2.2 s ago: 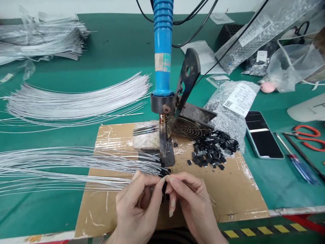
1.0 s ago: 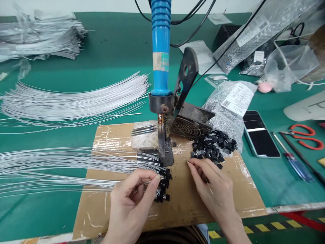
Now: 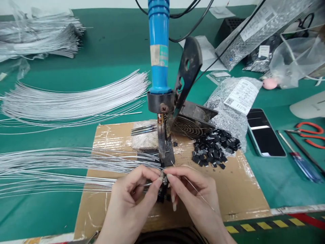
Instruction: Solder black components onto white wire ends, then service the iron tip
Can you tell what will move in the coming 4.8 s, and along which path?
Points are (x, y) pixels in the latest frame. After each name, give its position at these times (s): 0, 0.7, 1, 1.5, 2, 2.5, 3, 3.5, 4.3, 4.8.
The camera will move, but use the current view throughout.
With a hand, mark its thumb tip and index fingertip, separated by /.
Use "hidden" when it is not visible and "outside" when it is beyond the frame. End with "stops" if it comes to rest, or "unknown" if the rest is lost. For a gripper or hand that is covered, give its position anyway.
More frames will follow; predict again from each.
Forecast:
thin silver solder wire: (198, 191) (194, 184) (198, 190) (195, 189) stops
single white wire: (148, 184) (149, 178) (147, 173) (146, 168) stops
small black component: (165, 176) (165, 173) (164, 168) (163, 162) stops
left hand: (162, 178)/(162, 187) (161, 173)/(161, 181) (158, 168)/(158, 176) (158, 162)/(157, 170) stops
right hand: (168, 175)/(163, 172) (188, 171)/(172, 160) (187, 171)/(185, 183) (178, 171)/(183, 184) (176, 172)/(184, 184) (177, 170)/(184, 185) (175, 170)/(183, 184) stops

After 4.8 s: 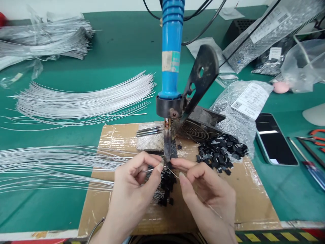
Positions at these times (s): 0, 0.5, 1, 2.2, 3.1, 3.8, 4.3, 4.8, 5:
thin silver solder wire: (200, 195) (198, 197) (198, 197) (196, 198) (195, 202) (195, 202) (194, 200) stops
right hand: (181, 174)/(186, 189) (180, 176)/(184, 190) (179, 176)/(183, 189) (179, 178)/(184, 192) (179, 179)/(180, 191) stops

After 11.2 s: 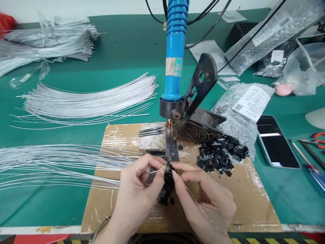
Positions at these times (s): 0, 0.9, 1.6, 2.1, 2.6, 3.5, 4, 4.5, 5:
yellow sponge: hidden outside outside outside (314, 181) (167, 174) (167, 171) (180, 167) (180, 158)
thin silver solder wire: (193, 198) (243, 180) (255, 184) hidden hidden (208, 183) (208, 184) (209, 179) (207, 194)
single white wire: (153, 171) (141, 182) hidden hidden (136, 189) (144, 191) (147, 186) (147, 187) (149, 184)
small black component: (169, 167) (155, 177) hidden hidden (151, 183) (159, 184) (162, 180) stops
left hand: (163, 168)/(164, 177) (152, 177)/(151, 185) unknown
right hand: (177, 177)/(178, 185) (274, 176)/(238, 176) (247, 174)/(240, 175) outside unknown

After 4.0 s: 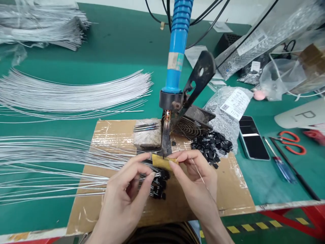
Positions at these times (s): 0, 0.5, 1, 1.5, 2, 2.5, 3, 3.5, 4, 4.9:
yellow sponge: (163, 163) (174, 160) (175, 150) stops
thin silver solder wire: (200, 173) (200, 170) (198, 183) (194, 194) (194, 187) (191, 185) stops
single white wire: (142, 180) (142, 181) (144, 178) (146, 173) (147, 166) (147, 163) stops
small black component: (157, 174) (157, 173) (158, 172) (160, 167) (162, 160) (163, 158) stops
left hand: (152, 173)/(153, 181) (151, 174)/(151, 183) (153, 173)/(155, 181) (155, 168)/(156, 178) (157, 162)/(157, 169) (157, 159)/(157, 167) (157, 159)/(157, 167) (156, 158)/(157, 167) (158, 158)/(158, 166) (159, 157)/(158, 164)
right hand: (172, 161)/(178, 163) (181, 156)/(187, 157) (200, 170)/(190, 158) (179, 174)/(183, 187) (176, 169)/(181, 180) stops

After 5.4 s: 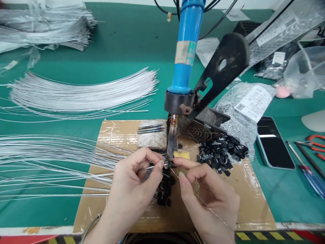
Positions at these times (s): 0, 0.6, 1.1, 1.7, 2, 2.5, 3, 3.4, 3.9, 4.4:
yellow sponge: (182, 155) (182, 155) (182, 155) (182, 155) (182, 155) (180, 159) (176, 160) (176, 160) (179, 162) (168, 171)
thin silver solder wire: (200, 198) (202, 198) (200, 198) (203, 199) (202, 199) (215, 199) (211, 196) (209, 188) (210, 183) (206, 187)
single white wire: (150, 167) (151, 168) (151, 167) (152, 168) (151, 168) (144, 178) (142, 180) (142, 180) (141, 180) (141, 186)
small black component: (168, 163) (169, 163) (168, 163) (169, 164) (168, 164) (160, 171) (158, 174) (157, 175) (157, 174) hidden
left hand: (163, 162)/(162, 170) (163, 164)/(162, 171) (164, 163)/(163, 170) (165, 164)/(163, 170) (164, 163)/(163, 170) (153, 174)/(154, 181) (152, 177)/(152, 186) (153, 176)/(152, 186) (151, 172)/(150, 184) (152, 172)/(153, 164)
right hand: (181, 176)/(186, 189) (182, 174)/(186, 189) (182, 174)/(186, 189) (182, 175)/(187, 188) (182, 174)/(186, 189) (191, 159)/(194, 163) (189, 157)/(191, 157) (194, 159)/(185, 157) (182, 161)/(187, 163) (175, 167)/(184, 169)

